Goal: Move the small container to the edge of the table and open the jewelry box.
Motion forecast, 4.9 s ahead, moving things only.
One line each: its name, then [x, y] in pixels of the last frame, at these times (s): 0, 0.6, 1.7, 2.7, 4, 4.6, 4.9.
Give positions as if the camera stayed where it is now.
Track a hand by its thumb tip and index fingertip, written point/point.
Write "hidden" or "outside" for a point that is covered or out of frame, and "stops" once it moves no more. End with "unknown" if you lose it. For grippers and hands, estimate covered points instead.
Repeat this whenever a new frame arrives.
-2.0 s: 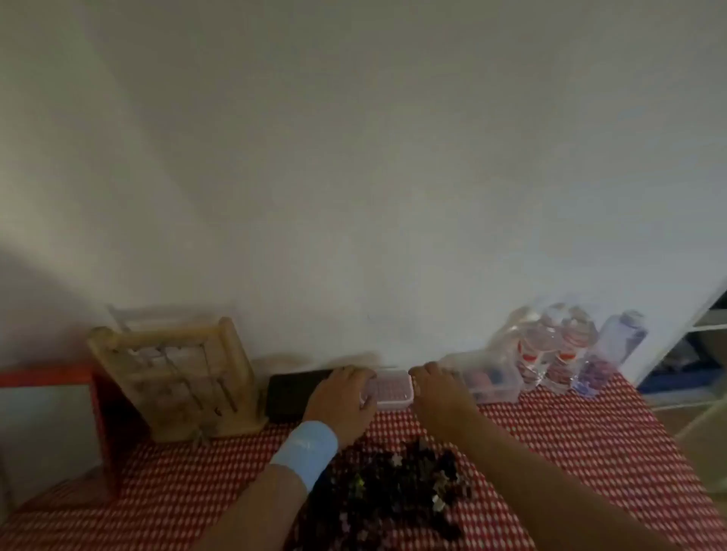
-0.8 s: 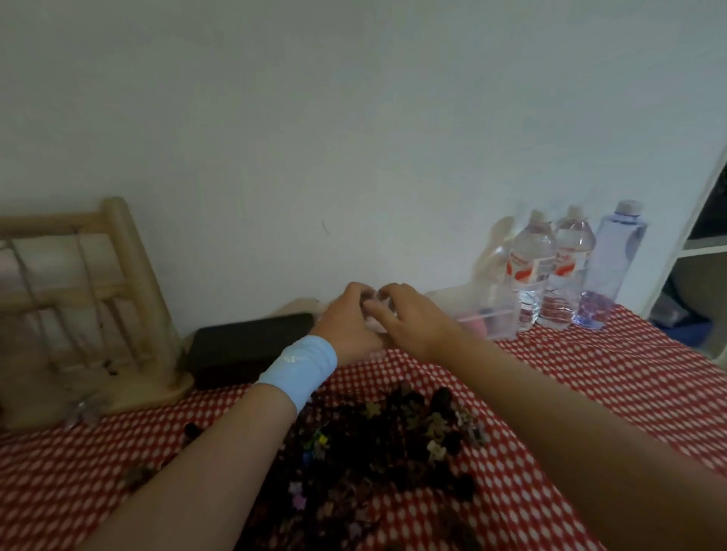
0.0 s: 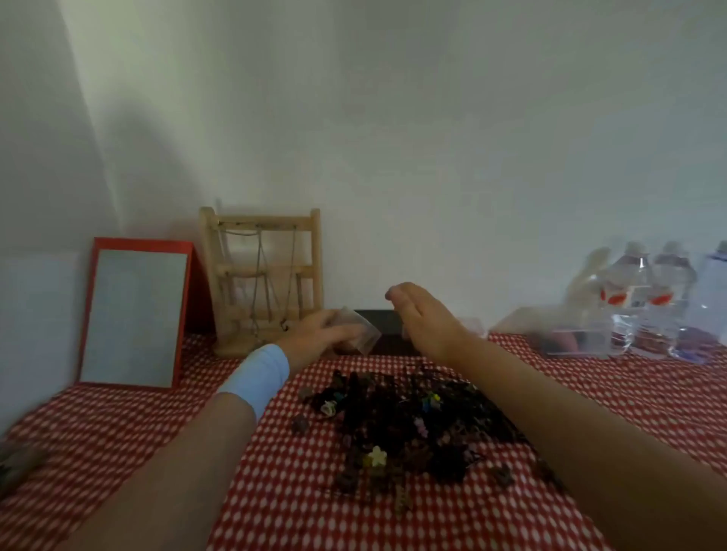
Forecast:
small round clear container: [356, 331] [297, 364] [305, 371] hidden hidden hidden hidden
round clear lid: hidden hidden [505, 340] hidden [511, 362] stops
left hand: [368, 332]/[358, 324] [310, 374]/[295, 350] [494, 338]/[483, 330] [353, 344]/[364, 322] [357, 333]/[377, 330] [360, 326]/[379, 332] [365, 334]/[367, 316]
right hand: [392, 288]/[388, 302] [308, 317]/[313, 341] [523, 341]/[515, 332] [407, 342]/[401, 328] [406, 324]/[403, 306] [402, 334]/[390, 307] [398, 332]/[387, 301]

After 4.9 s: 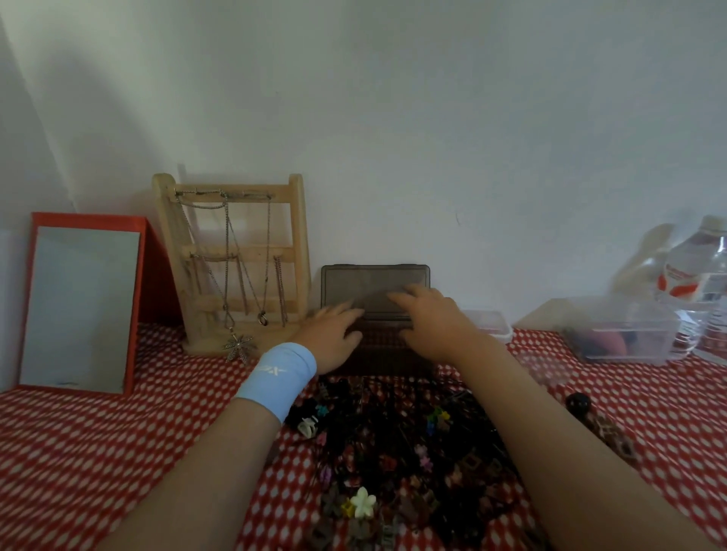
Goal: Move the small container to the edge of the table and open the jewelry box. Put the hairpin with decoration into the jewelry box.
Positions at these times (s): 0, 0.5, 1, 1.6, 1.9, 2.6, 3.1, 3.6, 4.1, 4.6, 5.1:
small black claw clip: hidden hidden hidden [293, 418] [293, 418] [293, 418] [293, 418] [293, 418] [293, 418] [293, 417] [284, 390]
left hand: [359, 330]/[363, 308] [324, 374]/[329, 368] [331, 388]/[335, 370] [320, 351]/[329, 337] [335, 315]/[343, 307] [287, 402]/[300, 390] [296, 366]/[304, 374] [334, 326]/[340, 295] [279, 459]/[276, 440] [289, 410]/[306, 403] [282, 397]/[296, 379]
right hand: [400, 329]/[388, 291] [348, 383]/[329, 375] [359, 357]/[346, 355] [367, 381]/[341, 374] [351, 357]/[341, 350] [334, 376]/[310, 370] [320, 377]/[306, 370] [358, 328]/[344, 312] [313, 407]/[288, 383] [334, 376]/[311, 385] [302, 411]/[302, 404]

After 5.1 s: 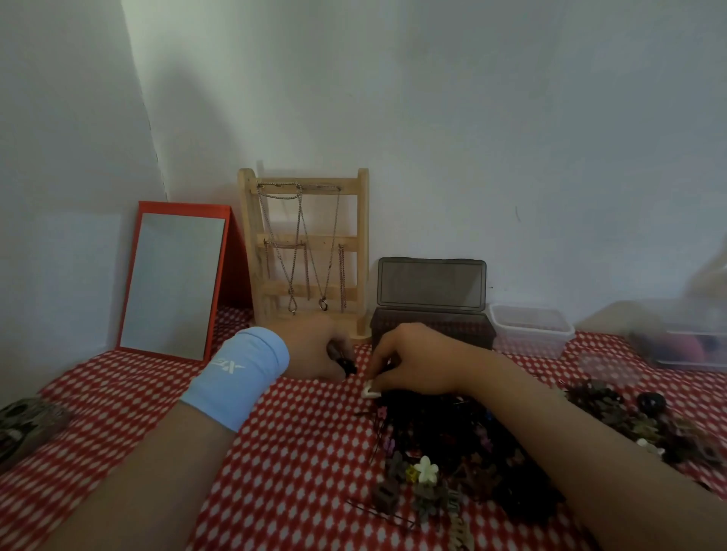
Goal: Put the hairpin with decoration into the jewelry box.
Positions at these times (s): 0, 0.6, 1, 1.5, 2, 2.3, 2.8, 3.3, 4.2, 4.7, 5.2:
small round clear container: hidden hidden hidden [354, 365] [354, 365] [354, 365] [354, 365] [360, 365] [410, 368] [405, 353] [405, 353]
cream openwork hair clip: [370, 391] [438, 300] hidden hidden hidden hidden hidden hidden hidden hidden hidden
small black claw clip: [346, 366] [394, 297] hidden hidden hidden hidden hidden hidden hidden hidden hidden
left hand: [346, 371]/[357, 358] [398, 303]/[409, 290] [377, 314]/[381, 304] [355, 364]/[352, 321] [396, 379]/[402, 376] [388, 377]/[384, 370] [376, 342]/[384, 344] [359, 358]/[355, 318] [435, 360]/[430, 331] [498, 413]/[499, 406] [482, 401]/[482, 395]
right hand: [365, 384]/[364, 379] [445, 292]/[441, 296] [422, 313]/[409, 304] [387, 380]/[366, 378] [416, 354]/[397, 360] [394, 384]/[380, 382] [381, 400]/[368, 394] [377, 382]/[370, 379] [476, 371]/[464, 370] [497, 400]/[497, 394] [499, 376]/[491, 373]

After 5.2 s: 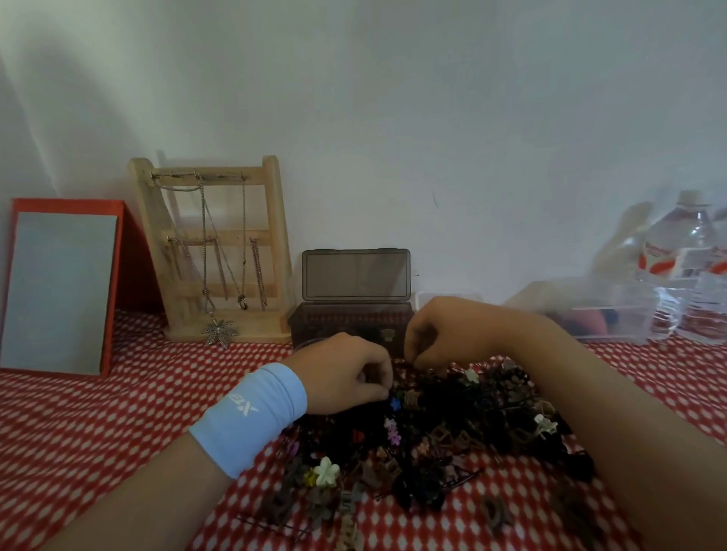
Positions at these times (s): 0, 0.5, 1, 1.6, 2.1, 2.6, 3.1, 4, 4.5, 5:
tiny blue flower clip: [395, 403] [395, 403] [398, 394] [382, 366] [368, 343] hidden hidden hidden hidden hidden
tiny yellow flower clip: [413, 393] [413, 393] [413, 393] [408, 388] [403, 385] [351, 345] hidden hidden hidden hidden
left hand: [393, 392]/[394, 386] [393, 392]/[390, 381] [401, 388]/[400, 381] [409, 392]/[412, 385] [376, 350]/[379, 341] [321, 346]/[330, 333] [353, 346]/[353, 349] [385, 418]/[393, 411] [357, 372]/[365, 372] [313, 350]/[317, 349]
right hand: [412, 365]/[404, 362] [409, 407]/[392, 396] [410, 362]/[404, 361] [411, 387]/[408, 385] [402, 382]/[394, 378] [350, 344]/[350, 337] [377, 376]/[378, 373] [385, 317]/[382, 317] [372, 347]/[372, 354] [332, 413]/[324, 407]

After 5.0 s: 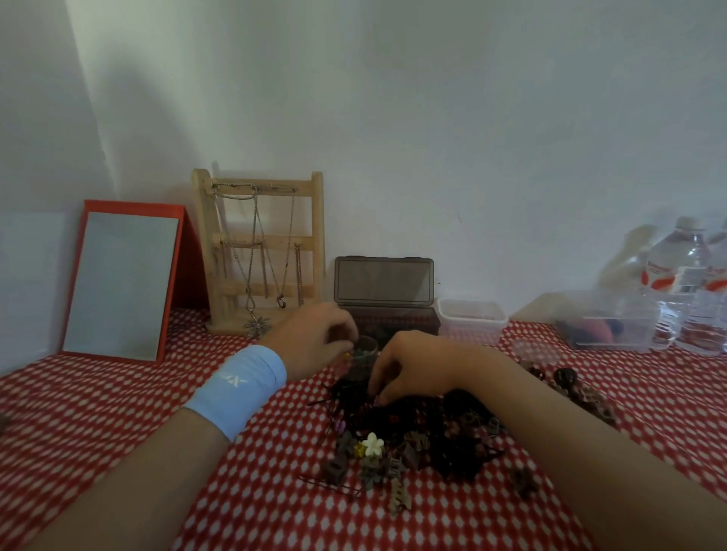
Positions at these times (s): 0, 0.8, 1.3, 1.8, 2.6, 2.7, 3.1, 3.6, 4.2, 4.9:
white flower hair clip: [373, 444] [373, 444] [373, 444] [373, 444] [373, 444] [373, 444] [373, 427] [374, 405] [336, 420] [353, 307]
tiny purple flower clip: [340, 426] [342, 429] [336, 404] hidden hidden hidden hidden hidden hidden hidden
left hand: [354, 343]/[359, 342] [341, 426]/[357, 419] [338, 402]/[345, 396] [352, 381]/[355, 386] [345, 344]/[350, 338] [353, 354]/[353, 351] [389, 443]/[398, 435] [378, 398]/[376, 398] [348, 441]/[360, 429] [367, 313]/[371, 306]
right hand: [373, 398]/[365, 394] [397, 383]/[372, 400] [381, 393]/[383, 393] [387, 419]/[382, 411] [357, 341]/[356, 331] [353, 346]/[348, 329] [394, 431]/[392, 430] [403, 455]/[393, 433] [416, 441]/[414, 430] [412, 304]/[398, 313]

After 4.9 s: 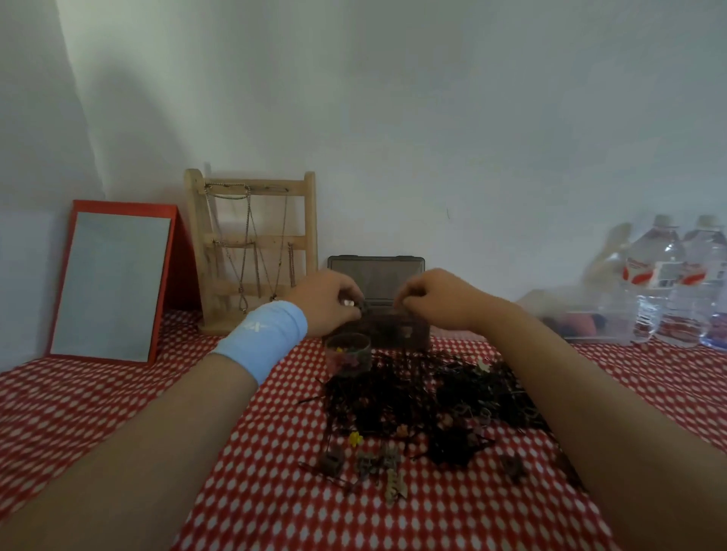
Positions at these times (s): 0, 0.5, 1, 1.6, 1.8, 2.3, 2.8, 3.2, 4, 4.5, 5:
tiny yellow flower clip: [356, 439] [356, 439] [356, 439] [355, 397] [351, 389] [341, 369] [341, 369] [341, 369] [341, 369] [341, 369] hidden
brown square claw clip: [329, 462] [329, 462] [329, 462] [329, 462] [329, 462] [329, 462] [333, 466] [342, 413] hidden hidden hidden
long beige hair clip: [394, 486] [394, 486] [394, 486] [394, 486] [394, 486] [394, 486] [394, 486] [394, 486] [385, 342] hidden hidden
left hand: [361, 309]/[365, 302] [360, 298]/[375, 279] [371, 421]/[372, 414] [358, 397]/[365, 389] [354, 355]/[359, 351] [335, 333]/[344, 324] [351, 465]/[352, 452] [356, 439]/[366, 424] [355, 342]/[359, 332] [362, 299]/[365, 278] [460, 427]/[456, 399]
right hand: [405, 300]/[392, 308] [395, 293]/[379, 285] [393, 433]/[386, 421] [384, 428]/[370, 421] [378, 402]/[369, 397] [347, 341]/[340, 329] [378, 448]/[360, 433] [398, 428]/[378, 440] [387, 340]/[387, 343] [383, 296]/[375, 286] [442, 388]/[429, 385]

